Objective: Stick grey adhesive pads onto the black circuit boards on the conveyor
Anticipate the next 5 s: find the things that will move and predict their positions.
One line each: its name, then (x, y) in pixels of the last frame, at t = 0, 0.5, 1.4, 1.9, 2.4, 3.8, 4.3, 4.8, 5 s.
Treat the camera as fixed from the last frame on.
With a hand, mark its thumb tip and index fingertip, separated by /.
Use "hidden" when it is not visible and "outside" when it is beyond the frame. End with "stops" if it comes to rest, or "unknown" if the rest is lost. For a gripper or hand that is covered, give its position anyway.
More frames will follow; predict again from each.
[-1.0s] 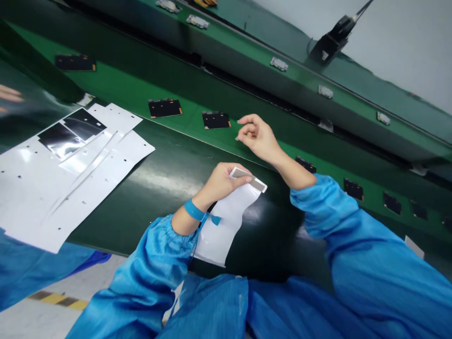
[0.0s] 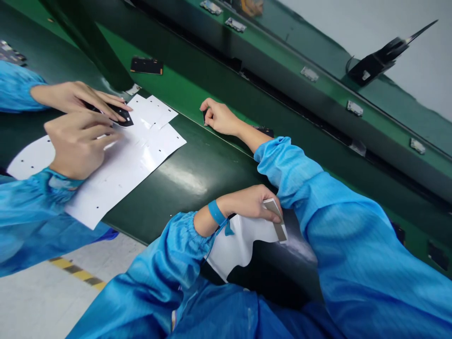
white backing sheet with grey adhesive pads: (242, 237) (242, 238) (241, 240) (241, 246) (241, 247) (245, 242) (244, 242) (247, 215) (245, 214)
left hand: (283, 226)/(283, 222) (282, 226)/(282, 223) (282, 230)/(278, 222) (286, 242)/(283, 227) (287, 242)/(283, 228) (288, 231)/(286, 227) (288, 232)/(285, 227) (272, 176)/(267, 174) (273, 177)/(267, 175)
right hand: (208, 121)/(199, 113) (217, 125)/(208, 119) (233, 139)/(242, 114) (208, 102)/(205, 70) (214, 119)/(206, 97) (224, 130)/(224, 129) (231, 137)/(234, 133) (271, 172)/(271, 174) (276, 177)/(273, 177)

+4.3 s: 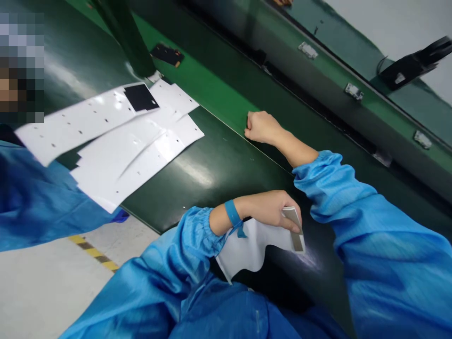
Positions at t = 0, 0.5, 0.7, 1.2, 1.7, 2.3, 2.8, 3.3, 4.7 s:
white backing sheet with grey adhesive pads: (254, 241) (258, 214) (257, 213) (256, 217) (257, 220) (251, 225) (258, 236) (256, 246) (255, 246)
left hand: (302, 236)/(299, 231) (289, 177)/(282, 175) (290, 179)/(283, 176) (287, 179)/(279, 178) (285, 179)/(278, 178) (279, 180)/(276, 185) (295, 208)/(292, 209) (294, 230)/(293, 224) (297, 230)/(295, 228)
right hand: (246, 133)/(250, 130) (288, 173)/(287, 175) (293, 178)/(289, 178) (300, 177)/(294, 182) (291, 178)/(291, 182) (286, 182)/(280, 173) (256, 112)/(261, 96) (201, 96)/(204, 82) (227, 114)/(222, 100)

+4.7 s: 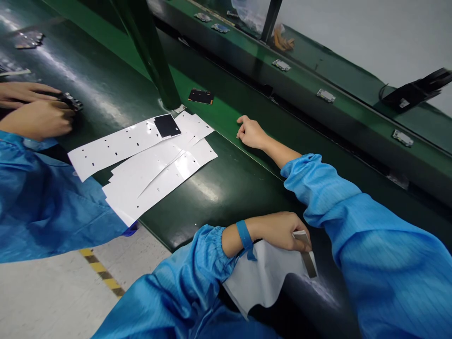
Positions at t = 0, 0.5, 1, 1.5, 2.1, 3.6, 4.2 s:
white backing sheet with grey adhesive pads: (267, 271) (267, 272) (276, 276) (273, 275) (268, 275) (267, 274) (265, 262)
left hand: (311, 255)/(309, 253) (313, 255)/(311, 253) (308, 268)/(311, 258) unknown
right hand: (239, 136)/(235, 125) (246, 145)/(242, 129) (251, 127)/(260, 111) (220, 123)/(224, 102) (225, 118)/(229, 117) (237, 140)/(239, 136) (273, 147)/(283, 157)

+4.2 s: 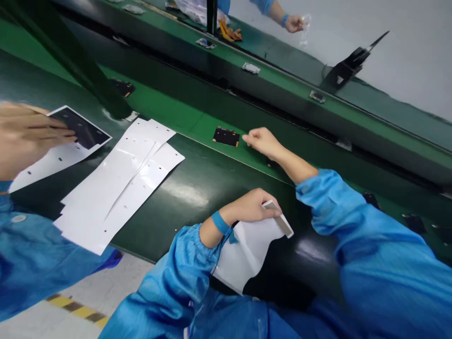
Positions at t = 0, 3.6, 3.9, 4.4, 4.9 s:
white backing sheet with grey adhesive pads: (251, 245) (278, 253) (276, 246) (281, 253) (279, 251)
right hand: (239, 138)/(250, 146) (306, 213)/(306, 198) (303, 206)/(297, 199) (302, 211)/(294, 207) (303, 211)/(297, 206)

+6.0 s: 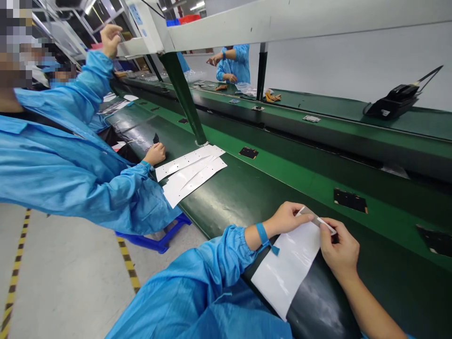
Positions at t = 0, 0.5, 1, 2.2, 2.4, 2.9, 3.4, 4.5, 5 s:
white backing sheet with grey adhesive pads: (290, 261) (289, 260) (286, 254) (274, 241) (273, 242) (271, 247) (266, 250) (267, 254) (277, 253)
left hand: (321, 219)/(311, 222) (320, 219)/(310, 220) (315, 216)/(307, 216) (300, 203)/(287, 210) (300, 204)/(287, 211) (298, 214)/(294, 221) (302, 219)/(296, 228) (303, 221)/(297, 229) (309, 215)/(296, 222)
right hand: (322, 225)/(319, 223) (322, 223)/(319, 222) (318, 219)/(315, 217) (299, 204)/(297, 209) (300, 205)/(298, 211) (313, 182)/(316, 190) (283, 172)/(280, 173) (301, 181)/(296, 182) (310, 187)/(315, 182)

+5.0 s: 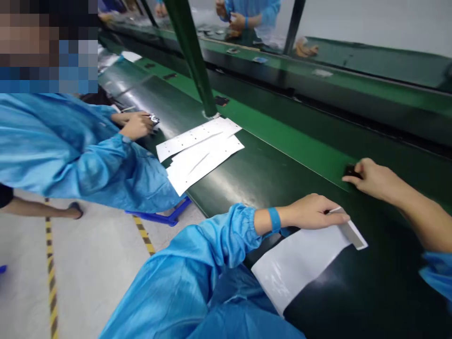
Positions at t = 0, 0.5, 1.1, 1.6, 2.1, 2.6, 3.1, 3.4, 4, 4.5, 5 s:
white backing sheet with grey adhesive pads: (304, 259) (306, 251) (303, 243) (294, 236) (294, 231) (292, 233) (291, 234) (291, 237) (292, 245) (290, 262) (291, 270)
left hand: (356, 223)/(332, 225) (344, 200)/(317, 205) (337, 200)/(326, 202) (337, 195)/(321, 199) (331, 196)/(315, 197) (330, 198)/(315, 199) (330, 198)/(315, 201) (332, 198)/(316, 202) (333, 204)/(316, 208) (341, 234)/(332, 234) (351, 244)/(338, 240)
right hand: (344, 179)/(355, 174) (336, 203)/(335, 202) (334, 205)/(336, 203) (335, 201)/(333, 201) (337, 195)/(333, 196) (337, 194)/(337, 200) (333, 197)/(335, 190) (334, 198)/(333, 192) (347, 179)/(353, 175) (264, 123)/(265, 113) (264, 129)/(264, 118)

